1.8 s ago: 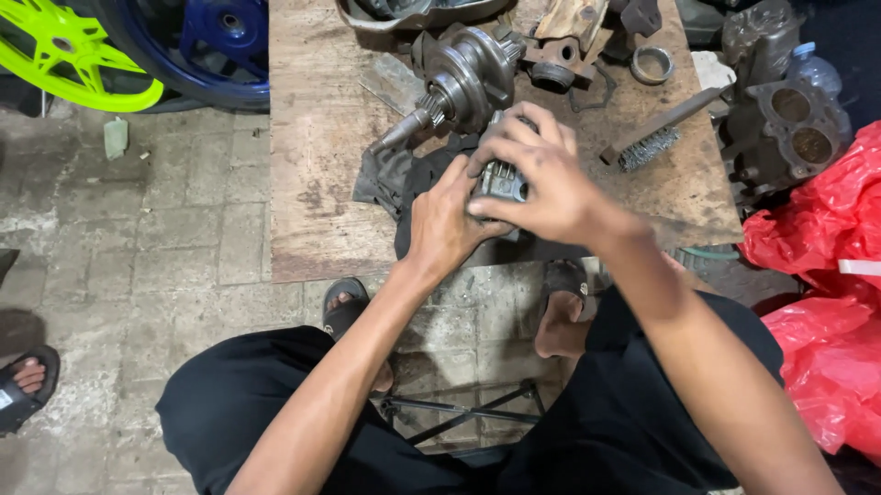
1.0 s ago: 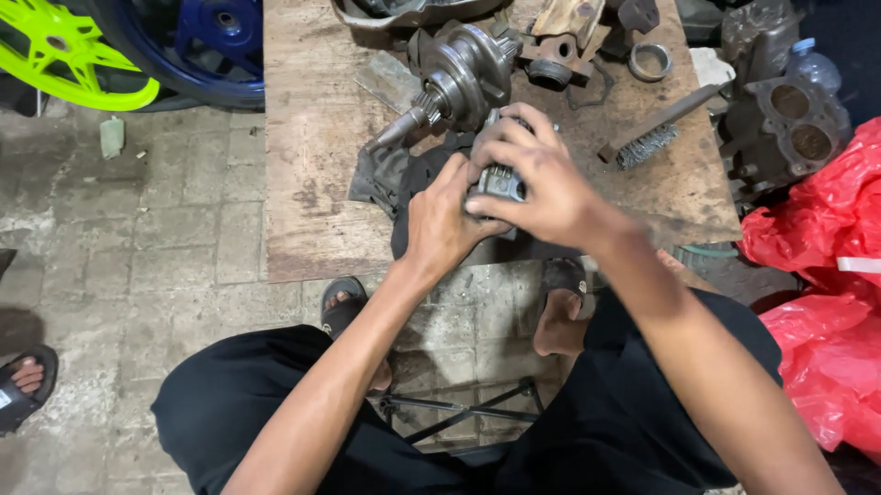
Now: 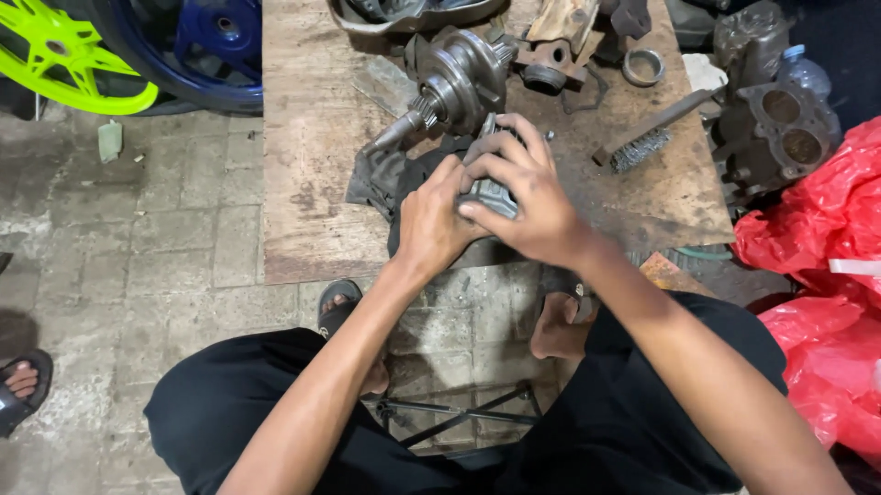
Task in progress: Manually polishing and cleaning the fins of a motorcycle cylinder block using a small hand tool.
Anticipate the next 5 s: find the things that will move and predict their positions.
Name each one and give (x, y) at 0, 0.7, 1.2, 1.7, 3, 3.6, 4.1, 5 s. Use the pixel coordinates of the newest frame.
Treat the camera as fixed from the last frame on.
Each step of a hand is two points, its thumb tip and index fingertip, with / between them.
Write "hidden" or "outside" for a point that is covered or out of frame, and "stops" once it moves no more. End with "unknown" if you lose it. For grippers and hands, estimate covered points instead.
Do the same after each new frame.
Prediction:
left hand: (500, 215)/(468, 195) (499, 218)/(474, 197) (502, 216)/(478, 194) (500, 211)/(480, 191) (508, 230)/(469, 199) stops
right hand: (456, 210)/(468, 186) (473, 220)/(481, 187) (459, 212)/(476, 187) (458, 211)/(469, 185) (504, 178)/(505, 153) (514, 217)/(509, 205) (483, 209)/(493, 195) (480, 211)/(488, 199)

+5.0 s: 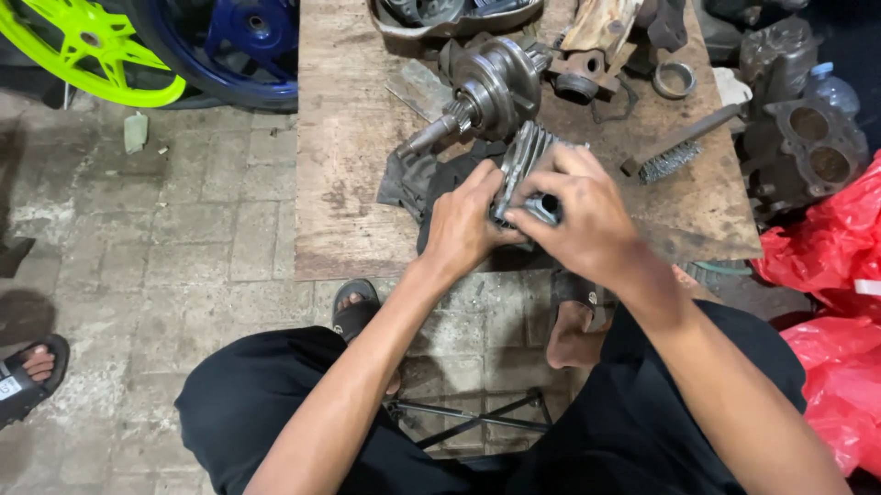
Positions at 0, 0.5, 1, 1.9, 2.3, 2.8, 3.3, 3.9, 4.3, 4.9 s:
left hand: (533, 233)/(501, 201) (528, 230)/(499, 204) (530, 238)/(500, 205) (532, 235)/(498, 204) (527, 235)/(497, 204) (538, 231)/(504, 205) (538, 228)/(506, 206) (536, 241)/(505, 204) (517, 241)/(516, 180) (522, 246)/(515, 181)
right hand: (511, 214)/(520, 203) (498, 211)/(514, 202) (517, 217)/(536, 207) (520, 229)/(538, 217) (518, 226)/(539, 214) (522, 229)/(544, 211) (500, 226)/(531, 206) (508, 226)/(540, 183) (516, 226)/(544, 174) (499, 224)/(536, 175)

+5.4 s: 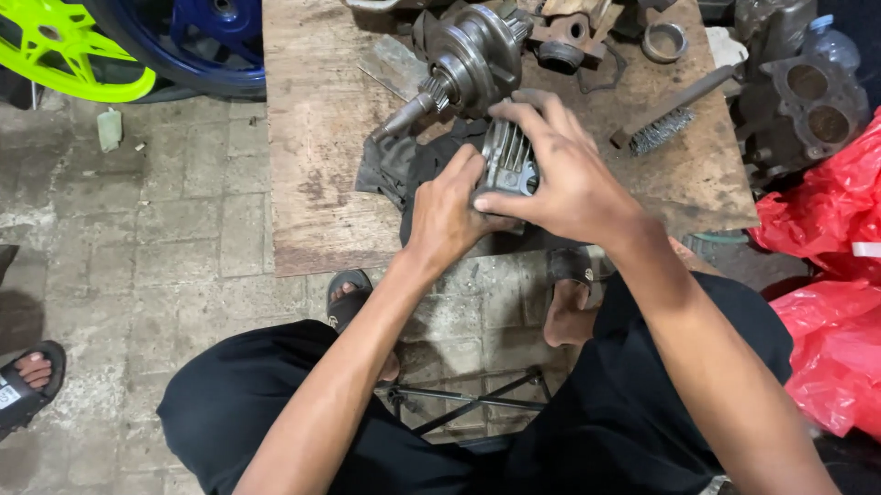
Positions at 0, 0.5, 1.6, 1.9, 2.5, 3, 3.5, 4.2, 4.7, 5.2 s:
right hand: (484, 205)/(497, 111) (507, 208)/(492, 138) (496, 204)/(484, 119) (483, 200)/(481, 128) (500, 212)/(480, 126) (487, 202)/(482, 113) (491, 203)/(478, 118) (480, 204)/(481, 116) (494, 207)/(483, 111) (516, 215)/(500, 96)

